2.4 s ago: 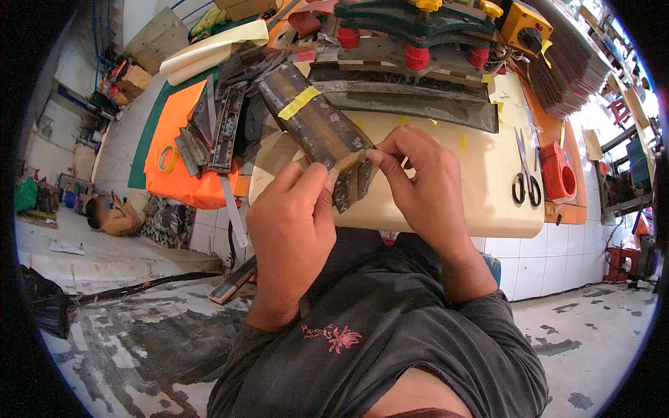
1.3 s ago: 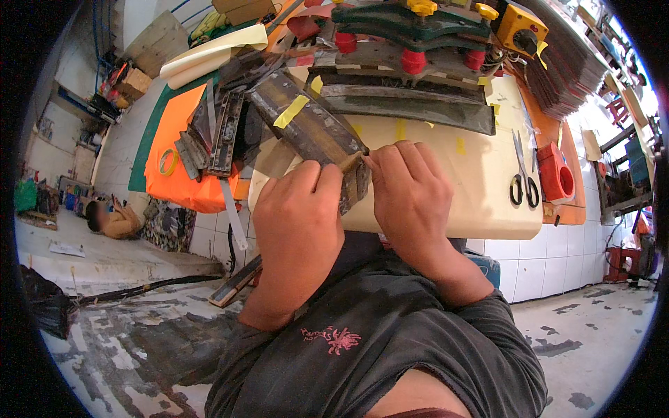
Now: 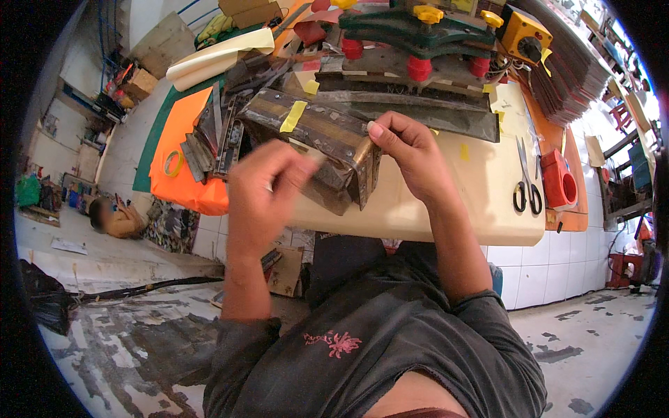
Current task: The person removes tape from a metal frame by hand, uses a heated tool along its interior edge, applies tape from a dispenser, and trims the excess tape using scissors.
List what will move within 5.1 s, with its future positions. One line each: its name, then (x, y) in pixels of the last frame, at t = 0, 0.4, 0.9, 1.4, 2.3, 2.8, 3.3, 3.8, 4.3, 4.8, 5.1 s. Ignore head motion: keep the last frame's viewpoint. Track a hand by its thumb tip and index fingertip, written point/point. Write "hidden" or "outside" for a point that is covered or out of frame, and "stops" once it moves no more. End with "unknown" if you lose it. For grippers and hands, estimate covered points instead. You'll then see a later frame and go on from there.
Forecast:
left hand: (316, 164)/(298, 172) (292, 92)/(291, 84) (299, 99)/(300, 94) (291, 110)/(292, 105) (269, 104)/(283, 117) (264, 93)/(277, 110) (306, 190)/(317, 127) (326, 168)/(347, 145) (326, 162)/(356, 142) (327, 170)/(359, 145) (325, 175)/(354, 151)
right hand: (372, 128)/(371, 142) (368, 129)/(369, 144) (372, 126)/(370, 143) (372, 127)/(369, 142) (371, 126)/(371, 143) (371, 126)/(370, 142) (373, 127)/(368, 143) (379, 142)/(373, 136) (379, 133)/(374, 136) stops

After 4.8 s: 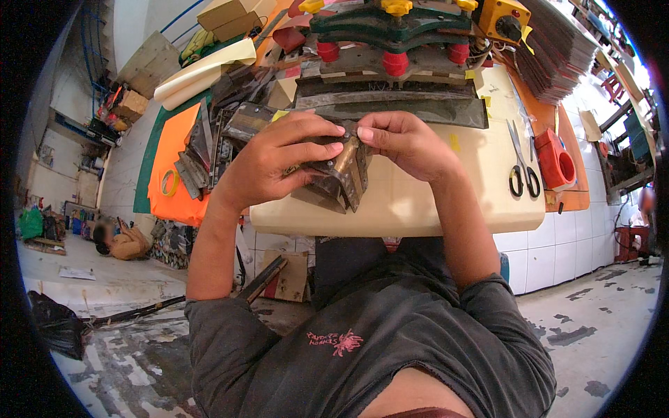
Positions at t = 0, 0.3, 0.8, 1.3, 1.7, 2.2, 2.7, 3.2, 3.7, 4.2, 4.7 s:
left hand: (314, 176)/(342, 148) (313, 181)/(339, 154) (306, 175)/(335, 151) (304, 171)/(338, 147) (283, 202)/(264, 179) (322, 186)/(316, 186) (326, 183)/(319, 187) (334, 194)/(327, 176) (327, 189)/(325, 181) (325, 178)/(320, 188) (324, 172)/(314, 197)
right hand: (361, 130)/(359, 139) (359, 132)/(355, 139) (354, 139)/(364, 141) (358, 137)/(365, 140) (351, 137)/(357, 142) (353, 142)/(355, 147) (358, 138)/(355, 143) (366, 130)/(361, 139) (361, 134)/(357, 141) (358, 133)/(357, 140) (356, 139)/(359, 143)

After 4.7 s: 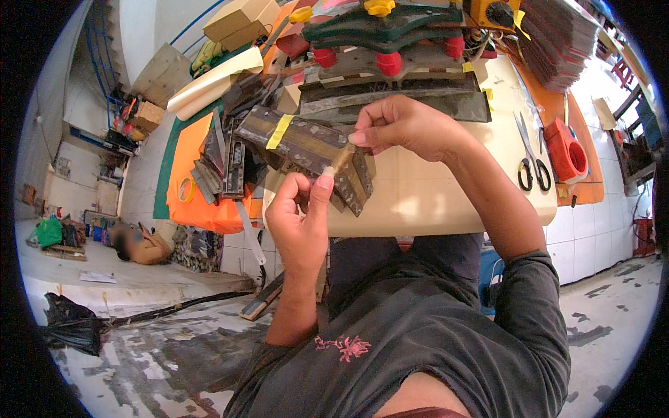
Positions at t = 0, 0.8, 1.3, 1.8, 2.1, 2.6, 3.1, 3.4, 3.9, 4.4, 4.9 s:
left hand: (325, 175)/(317, 199) (326, 175)/(315, 190) (329, 177)/(321, 185) (333, 177)/(328, 179) (332, 178)/(328, 180) (332, 181)/(330, 181) (333, 179)/(330, 182) (334, 177)/(332, 185) (338, 177)/(329, 184) (338, 184)/(327, 184) (334, 198)/(321, 207)
right hand: (355, 141)/(360, 145) (354, 142)/(367, 142) (355, 150)/(365, 149) (356, 153)/(366, 154) (355, 153)/(365, 156) (355, 159)/(360, 154) (356, 158)/(358, 149) (355, 156)/(358, 148) (362, 147)/(369, 145) (353, 149)/(354, 150) (351, 160)/(352, 177)

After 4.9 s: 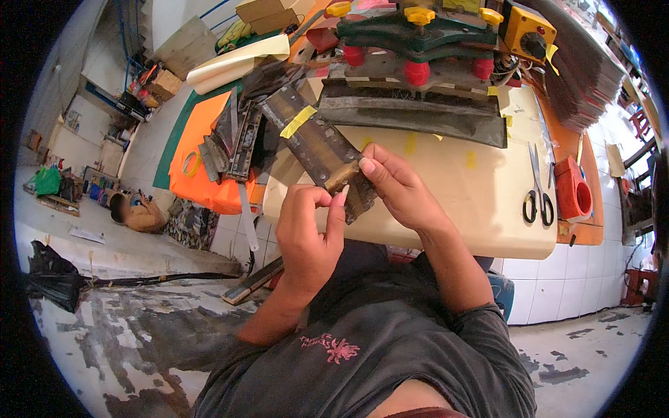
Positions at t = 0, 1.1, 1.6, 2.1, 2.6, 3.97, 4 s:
dark metal frame with yellow tape strip: (317, 144) (316, 150) (306, 154) (301, 155) (296, 156) stops
left hand: (340, 196)/(326, 202) (312, 191)/(310, 195) (301, 188)/(281, 208) (293, 194)/(281, 216) (289, 198)/(280, 212) (267, 208)/(279, 205) (272, 209)/(282, 206)
right hand: (364, 161)/(361, 178) (360, 168)/(358, 182) (341, 181)/(343, 189) (330, 188)/(336, 191) stops

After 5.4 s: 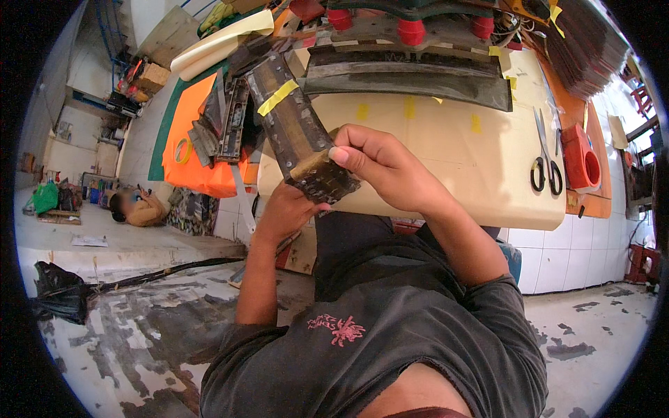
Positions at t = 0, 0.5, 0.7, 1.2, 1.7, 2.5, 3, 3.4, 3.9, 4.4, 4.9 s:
dark metal frame with yellow tape strip: (297, 129) (297, 128) (298, 128) (297, 128) (296, 128) (296, 129) (292, 136) (276, 154) stops
left hand: (328, 213)/(327, 191) (319, 213)/(315, 199) (308, 202)/(316, 190) (288, 186)/(294, 177) (274, 175)/(291, 170) (284, 175)/(296, 165) (276, 190)/(300, 175) (318, 206)/(310, 186) (316, 200)/(310, 186) (313, 206)/(304, 189) (317, 206)/(306, 186)
right hand: (334, 151)/(340, 168) (334, 151)/(340, 165) (336, 150)/(341, 165) (339, 150)/(341, 165) (340, 147)/(328, 163) (337, 151)/(332, 163) (332, 163)/(328, 169) (320, 184)/(314, 178) (326, 186)/(321, 183) (340, 203)/(330, 180) (352, 204)/(347, 182)

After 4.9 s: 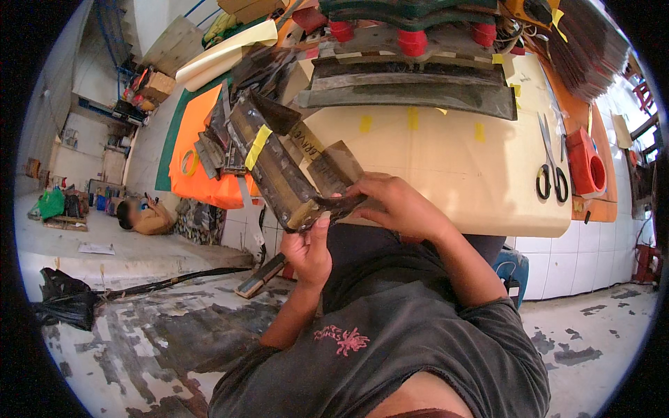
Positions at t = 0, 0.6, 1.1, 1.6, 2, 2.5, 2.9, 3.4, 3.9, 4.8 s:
dark metal frame with yellow tape strip: (283, 169) (292, 162) (300, 140) (304, 131) (303, 131) (305, 135) stops
left hand: (323, 220)/(312, 200) (333, 215)/(332, 198) (340, 186)/(343, 177) (343, 203)/(344, 174) (285, 179)/(277, 143) (311, 175)/(324, 106) (313, 170)/(325, 111) (322, 169)/(329, 110) (324, 209)/(311, 183) (355, 221)/(347, 203)
right hand: (358, 217)/(353, 195) (361, 201)/(360, 180) (370, 181)/(362, 150) (331, 184)/(357, 126) (325, 177)/(360, 120) (330, 175)/(359, 125) (328, 181)/(358, 127) (349, 197)/(374, 143) (395, 174)/(374, 145) (393, 175)/(380, 160)

